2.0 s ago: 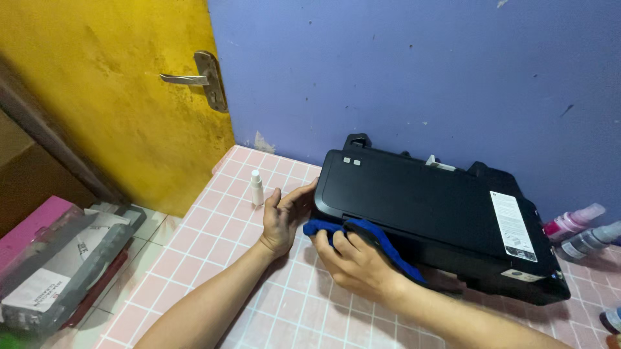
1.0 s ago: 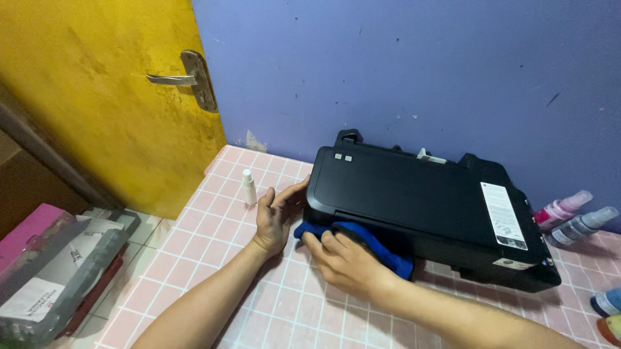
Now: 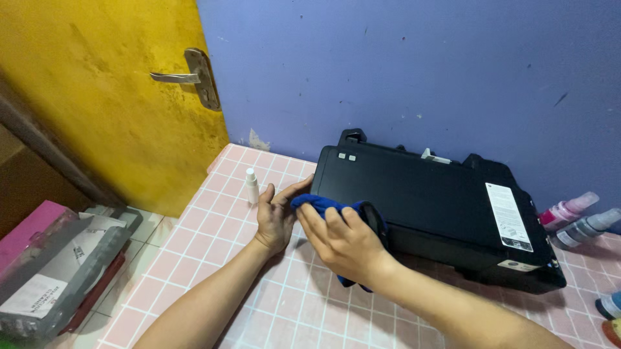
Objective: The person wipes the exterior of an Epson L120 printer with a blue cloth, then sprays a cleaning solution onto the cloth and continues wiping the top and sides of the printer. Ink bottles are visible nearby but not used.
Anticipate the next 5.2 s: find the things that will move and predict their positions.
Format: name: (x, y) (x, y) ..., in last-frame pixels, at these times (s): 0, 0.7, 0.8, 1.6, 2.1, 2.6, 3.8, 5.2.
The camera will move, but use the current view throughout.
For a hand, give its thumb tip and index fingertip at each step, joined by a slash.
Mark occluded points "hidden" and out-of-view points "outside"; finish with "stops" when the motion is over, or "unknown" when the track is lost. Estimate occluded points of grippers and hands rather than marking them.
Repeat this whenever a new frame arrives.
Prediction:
blue cleaning cloth: (340, 211) (407, 248) (430, 256) (385, 237) (475, 281) (459, 273) (518, 296) (390, 243)
left hand: (268, 183)/(313, 179) (292, 190)/(314, 179) (291, 190)/(314, 178) (299, 194)/(314, 178) (303, 199)/(315, 181) (304, 198)/(316, 179) (325, 225)/(319, 176) (353, 237)/(333, 206)
right hand: (319, 238)/(305, 213) (381, 278)/(362, 256) (402, 284)/(386, 260) (355, 251)/(344, 234) (496, 281)/(487, 262) (396, 270)/(396, 257) (444, 285)/(438, 265) (360, 243)/(354, 213)

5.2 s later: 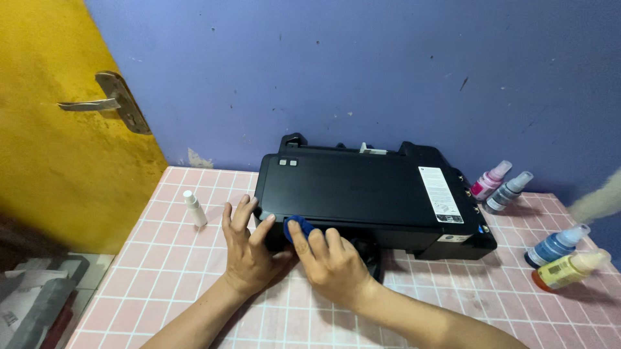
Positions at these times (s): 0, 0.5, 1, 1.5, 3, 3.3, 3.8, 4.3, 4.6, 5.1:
blue cleaning cloth: (335, 242) (396, 264) (468, 274) (457, 273) (446, 260) (451, 257) (454, 258) (444, 272) stops
left hand: (301, 242)/(271, 217) (299, 242)/(283, 217) (297, 253)/(283, 238) (328, 253)/(322, 223) (323, 250)/(327, 237) (318, 245)/(326, 234) (319, 245)/(325, 232) (318, 246)/(324, 226) (317, 243)/(324, 226) (328, 248)/(324, 231)
right hand: (307, 248)/(295, 219) (417, 253)/(407, 220) (501, 253)/(497, 225) (443, 246)/(445, 225) (412, 263)/(408, 243) (409, 265)/(401, 246) (404, 267)/(397, 248) (428, 269)/(418, 250) (425, 268)/(418, 254) (453, 262)/(444, 238)

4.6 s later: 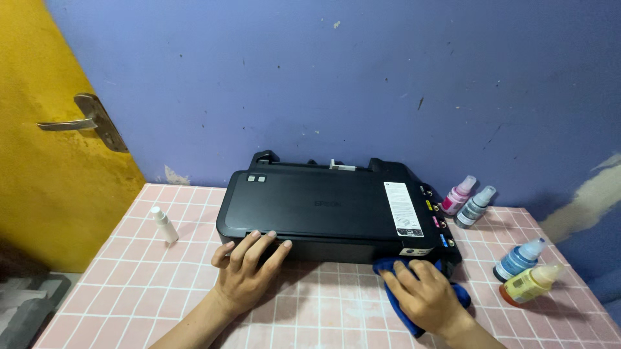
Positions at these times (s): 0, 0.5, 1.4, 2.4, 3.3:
blue cleaning cloth: (412, 288) (406, 285) (415, 268) (418, 216) (416, 251)
left hand: (282, 260)/(288, 243) (293, 265)/(287, 248) (292, 268)/(291, 248) (288, 259)/(289, 239) (280, 256)/(287, 241)
right hand: (393, 283)/(385, 269) (415, 277)/(404, 252) (420, 239)/(394, 219) (401, 182)/(377, 171) (398, 213)/(371, 206)

